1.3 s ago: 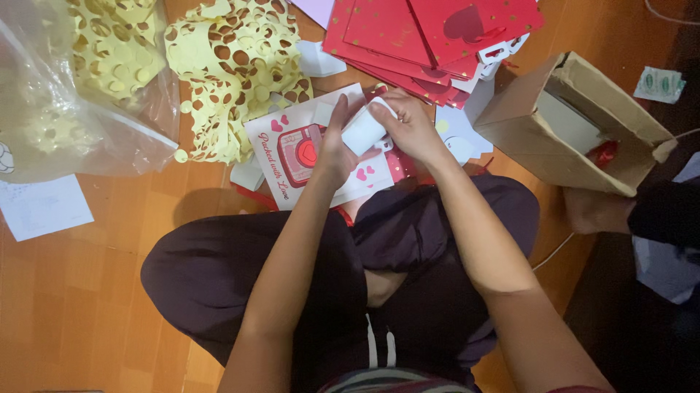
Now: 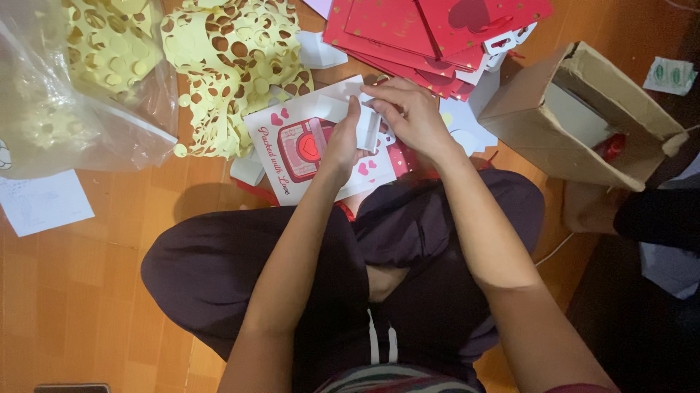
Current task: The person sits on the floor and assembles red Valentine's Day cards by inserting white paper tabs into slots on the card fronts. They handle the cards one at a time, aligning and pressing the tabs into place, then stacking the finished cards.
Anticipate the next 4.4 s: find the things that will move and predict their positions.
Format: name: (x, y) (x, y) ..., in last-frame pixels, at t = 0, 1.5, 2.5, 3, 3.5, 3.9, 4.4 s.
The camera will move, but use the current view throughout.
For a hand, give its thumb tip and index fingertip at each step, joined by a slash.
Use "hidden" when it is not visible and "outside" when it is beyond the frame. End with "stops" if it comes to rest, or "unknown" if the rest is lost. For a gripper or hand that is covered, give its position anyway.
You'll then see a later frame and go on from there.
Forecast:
white plastic hang tab: (370, 127) (379, 144) (410, 93) (386, 97) (380, 108) (383, 102) (385, 101)
white backing paper strip: (362, 115) (349, 120) (342, 109) (338, 114) (343, 118) (349, 121) (355, 124)
left hand: (351, 97)/(380, 114) (322, 94)/(351, 98) (356, 110)/(352, 100) (348, 115)/(351, 107) (351, 119)/(354, 111) (362, 126)/(357, 115) (377, 131)/(356, 117)
right hand: (378, 105)/(367, 88) (373, 126)/(380, 128) (419, 62)/(413, 72) (399, 83)/(397, 87) (390, 90)/(389, 95) (395, 84)/(393, 88) (395, 79)/(392, 84)

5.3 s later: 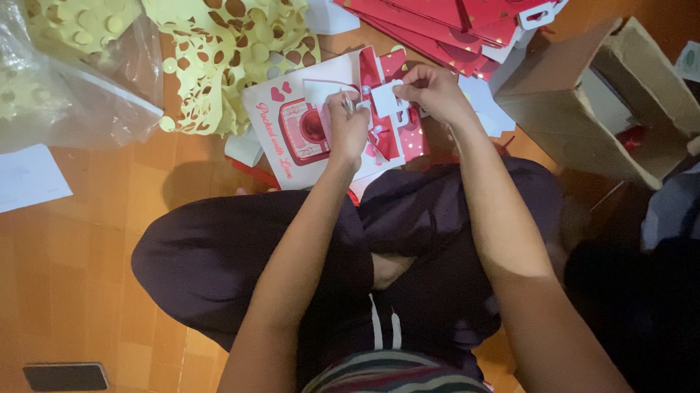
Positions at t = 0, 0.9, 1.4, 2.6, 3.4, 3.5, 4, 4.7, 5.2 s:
right hand: (396, 90)/(403, 89) (393, 97)/(400, 97) (392, 96)/(400, 97) (391, 97)/(399, 97) (392, 97)/(399, 98) (391, 97)/(399, 97) (391, 96)/(399, 96) (386, 95)/(396, 85) (379, 93)/(406, 74)

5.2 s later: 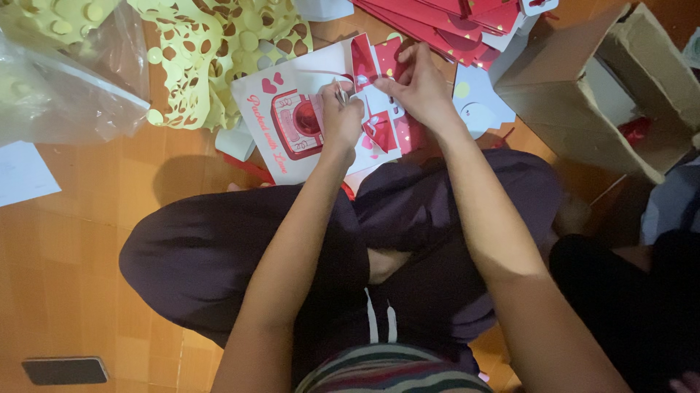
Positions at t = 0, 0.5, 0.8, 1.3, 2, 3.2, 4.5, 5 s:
right hand: (376, 83)/(405, 63) (370, 89)/(401, 63) (370, 91)/(399, 63) (371, 100)/(398, 55) (372, 91)/(395, 60) (375, 98)/(394, 72) (372, 86)/(395, 64) (372, 89)/(387, 74)

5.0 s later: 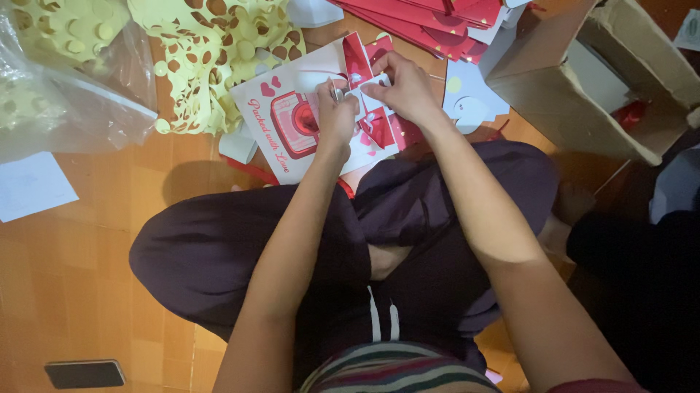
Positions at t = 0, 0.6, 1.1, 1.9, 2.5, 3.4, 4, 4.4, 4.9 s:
white plastic hang tab: (375, 92) (373, 96) (371, 90) (396, 88) (396, 88) (396, 88) (396, 88) (396, 88) (432, 67)
white backing paper strip: (337, 94) (339, 94) (337, 94) (344, 95) (370, 78) (388, 101) (625, 78) stops
stack of white 'Packed with Love' gift bags: (314, 114) (316, 114) (315, 114) (320, 109) (320, 109) (320, 109) (320, 109) (339, 130) (362, 113)
red polka-dot gift bag: (400, 129) (400, 129) (400, 129) (400, 129) (400, 129) (400, 129) (400, 129) (402, 75) (414, 34)
left hand: (352, 100)/(343, 83) (353, 98)/(345, 84) (352, 98)/(343, 82) (335, 67)/(335, 70) (336, 60)/(358, 47) (365, 78)/(369, 60) (332, 76)/(314, 37) (340, 97)/(316, 59) (331, 84)/(318, 77)
right hand: (366, 90)/(380, 75) (381, 77)/(386, 58) (387, 98)/(380, 73) (419, 53)/(411, 37) (403, 64)/(396, 67) (382, 122)/(391, 94) (618, 80)/(681, 57) (400, 127)/(425, 84) (472, 67)/(499, 30)

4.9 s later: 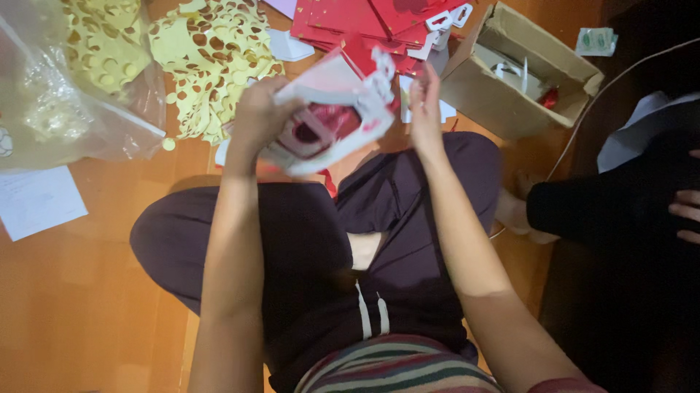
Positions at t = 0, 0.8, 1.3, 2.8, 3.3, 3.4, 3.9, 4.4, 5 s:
white plastic hang tab: (378, 85) (340, 138) (333, 150) (340, 190) (338, 187) (339, 186) (348, 213) (341, 208) (334, 182)
stack of white 'Packed with Love' gift bags: (326, 117) (329, 151) (320, 165) (341, 187) (339, 185) (339, 185) (342, 203) (315, 187) (325, 190)
red polka-dot gift bag: (359, 60) (317, 120) (284, 139) (277, 168) (262, 152) (262, 157) (271, 167) (299, 110) (241, 172)
left hand: (303, 103)/(292, 100) (305, 190)/(286, 135) (311, 176)/(292, 149) (323, 198)/(321, 175) (322, 195)/(314, 177) (322, 195)/(315, 178) (321, 219)/(326, 197) (308, 214)/(317, 201) (304, 186)/(306, 174)
right hand: (410, 85)/(427, 60) (364, 154)/(411, 96) (402, 140)/(394, 133) (407, 115)/(403, 125) (402, 124)/(388, 130) (398, 137)/(383, 130) (389, 103)/(386, 102) (409, 83)/(406, 85) (357, 118)/(353, 110)

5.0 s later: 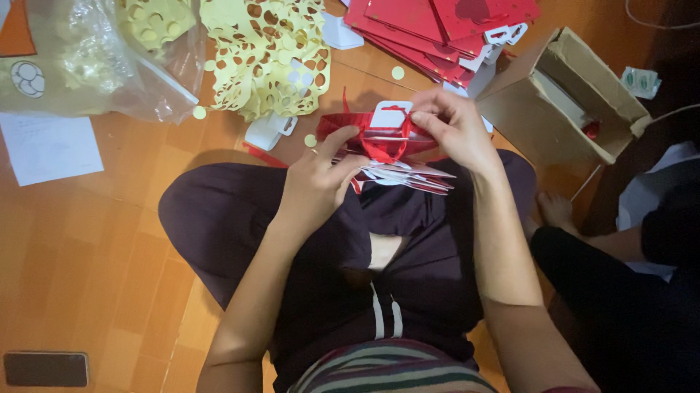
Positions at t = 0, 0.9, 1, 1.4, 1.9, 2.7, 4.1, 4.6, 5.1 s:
white plastic hang tab: (385, 175) (393, 170) (392, 169) (392, 165) (391, 168) (395, 162) (388, 119) (385, 121) (371, 107)
stack of white 'Packed with Love' gift bags: (394, 177) (401, 169) (400, 168) (395, 162) (393, 164) (393, 156) (376, 145) (372, 155) (367, 151)
red polka-dot gift bag: (381, 131) (390, 124) (390, 122) (385, 120) (385, 114) (393, 122) (396, 106) (398, 105) (397, 99)
left hand: (356, 173)/(362, 161) (365, 168)/(368, 156) (366, 168)/(369, 154) (364, 168)/(368, 145) (362, 172)/(366, 134) (365, 169)/(366, 150) (354, 152)/(344, 143) (352, 144)/(349, 133) (340, 137)/(337, 126)
right hand: (416, 117)/(414, 108) (433, 128)/(430, 119) (426, 130)/(419, 115) (421, 137)/(417, 118) (449, 142)/(438, 115) (419, 154)/(445, 102) (391, 143)/(407, 133) (422, 131)/(427, 132) (404, 132)/(463, 101)

